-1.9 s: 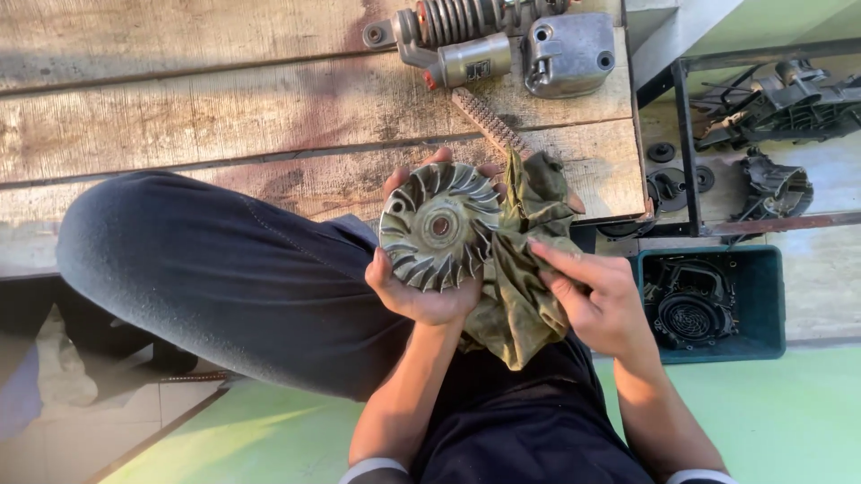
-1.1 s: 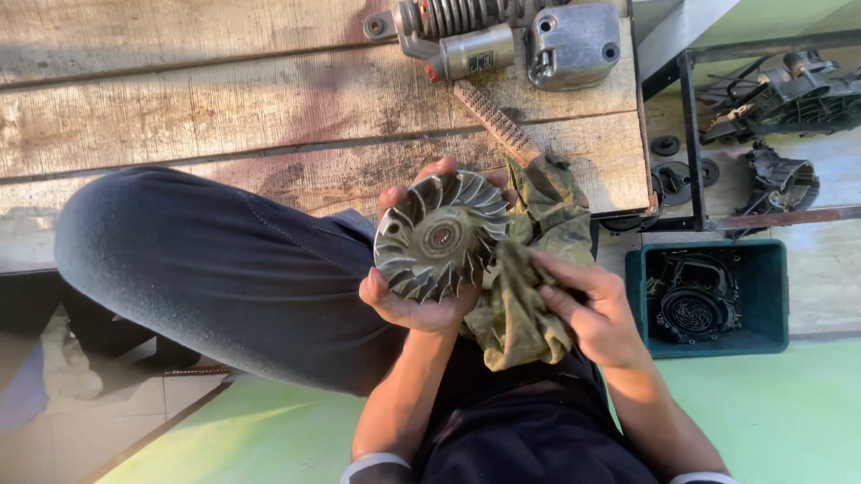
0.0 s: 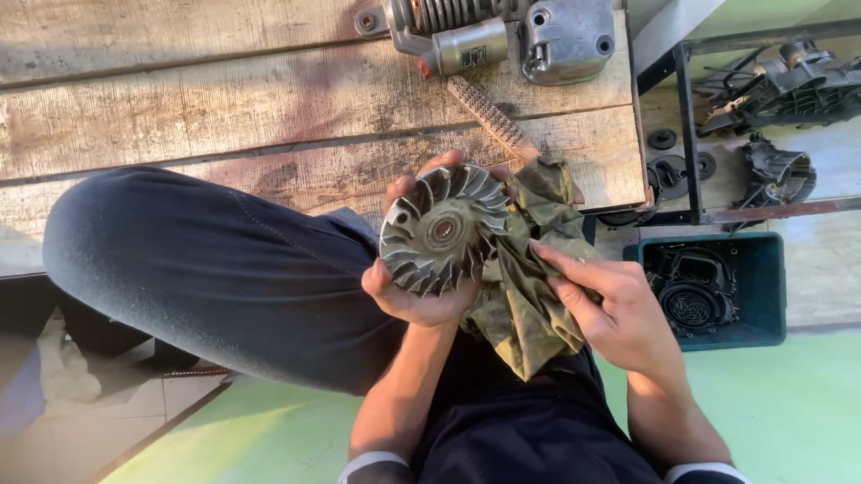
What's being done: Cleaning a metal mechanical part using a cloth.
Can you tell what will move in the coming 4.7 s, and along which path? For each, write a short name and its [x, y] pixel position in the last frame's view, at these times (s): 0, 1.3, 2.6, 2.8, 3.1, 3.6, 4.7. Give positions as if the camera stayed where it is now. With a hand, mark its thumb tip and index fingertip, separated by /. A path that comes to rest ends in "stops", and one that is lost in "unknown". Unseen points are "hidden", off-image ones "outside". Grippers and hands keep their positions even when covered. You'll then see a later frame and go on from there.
round finned metal pulley: [444, 230] [438, 235] [537, 261] [550, 279] [515, 248] [495, 240] [544, 274]
olive green cloth: [530, 269] [526, 277] [538, 192] [516, 214] [542, 209] [555, 216] [513, 183]
left hand: [386, 273]/[411, 183] [402, 286]/[433, 202] [539, 294]/[577, 220] [572, 313]/[596, 243] [539, 277]/[559, 205] [491, 238]/[525, 174] [561, 309]/[574, 243]
right hand: [557, 288]/[538, 258] [554, 275]/[539, 239] [549, 231]/[548, 263] [548, 231]/[543, 255] [565, 234]/[549, 248] [588, 229]/[574, 249] [580, 210]/[562, 226]

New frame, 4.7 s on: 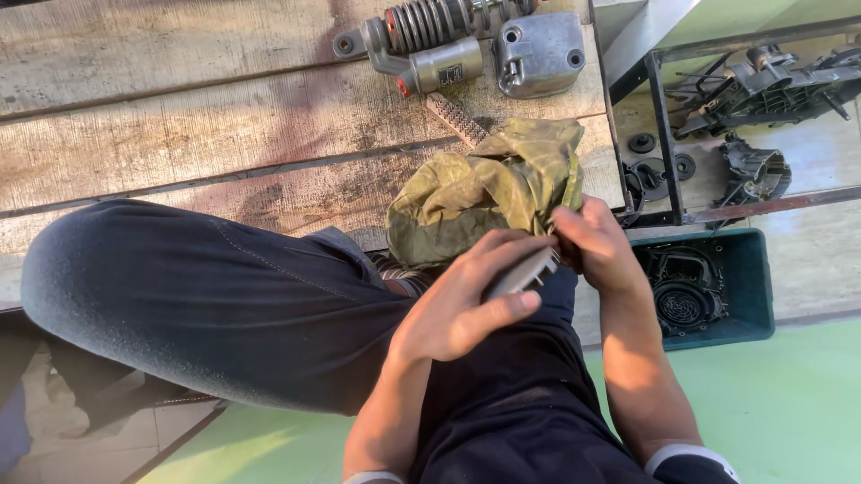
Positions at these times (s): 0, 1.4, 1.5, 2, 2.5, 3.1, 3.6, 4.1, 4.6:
round finned metal pulley: [522, 273] [509, 239] [510, 240] [466, 248] [375, 217] [374, 216] [388, 222] [378, 222] [380, 212]
olive green cloth: [491, 186] [485, 181] [485, 178] [515, 193] [510, 270] [481, 270] [482, 271] [486, 266] [507, 254]
left hand: [539, 306]/[551, 240] [526, 270]/[534, 203] [524, 273]/[537, 204] [447, 254]/[499, 179] [300, 251]/[323, 136] [296, 255]/[318, 139] [331, 268]/[350, 150] [320, 261]/[338, 148] [317, 247]/[339, 139]
right hand: [557, 208]/[542, 224] [529, 204]/[567, 139] [530, 209]/[546, 147] [544, 206]/[543, 192] [510, 262]/[525, 208] [497, 259]/[482, 227] [480, 248]/[464, 227] [480, 253]/[470, 231] [530, 227]/[526, 205]

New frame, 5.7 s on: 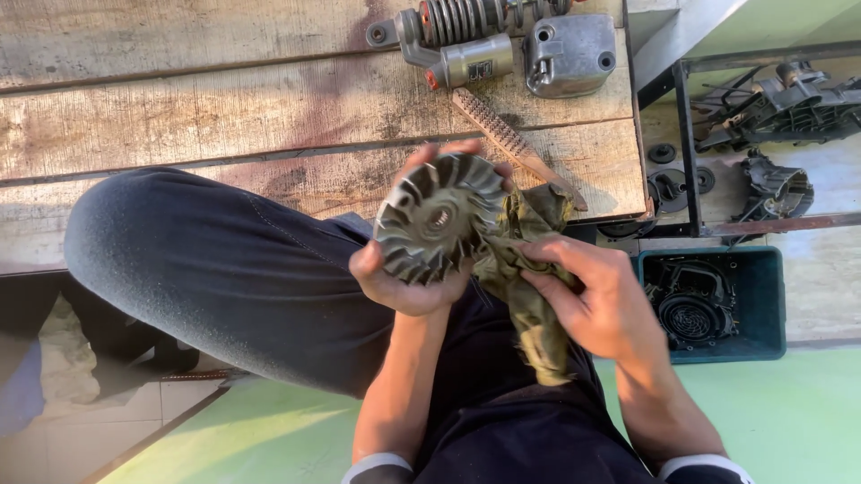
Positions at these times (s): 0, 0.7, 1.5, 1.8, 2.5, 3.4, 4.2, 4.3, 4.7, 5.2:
round finned metal pulley: [439, 219] [442, 218] [418, 211] [438, 212] [461, 213] [457, 220] [468, 216] [465, 213] [451, 211] [454, 212]
olive green cloth: [527, 276] [531, 280] [531, 255] [532, 258] [548, 286] [547, 290] [543, 281] [540, 278] [531, 272] [534, 273]
left hand: [387, 248]/[445, 152] [379, 235]/[434, 137] [359, 226]/[412, 135] [377, 227]/[428, 135] [391, 239]/[448, 141] [394, 236]/[454, 144] [414, 235]/[469, 144] [413, 236]/[468, 143] [398, 233]/[449, 136] [395, 237]/[447, 137]
right hand: [530, 275]/[525, 259] [529, 274]/[519, 253] [559, 268]/[539, 248] [541, 278]/[524, 247] [564, 274]/[542, 248] [559, 282]/[537, 246] [559, 283]/[526, 251] [557, 280]/[523, 241] [546, 276]/[513, 237] [548, 272]/[533, 239]

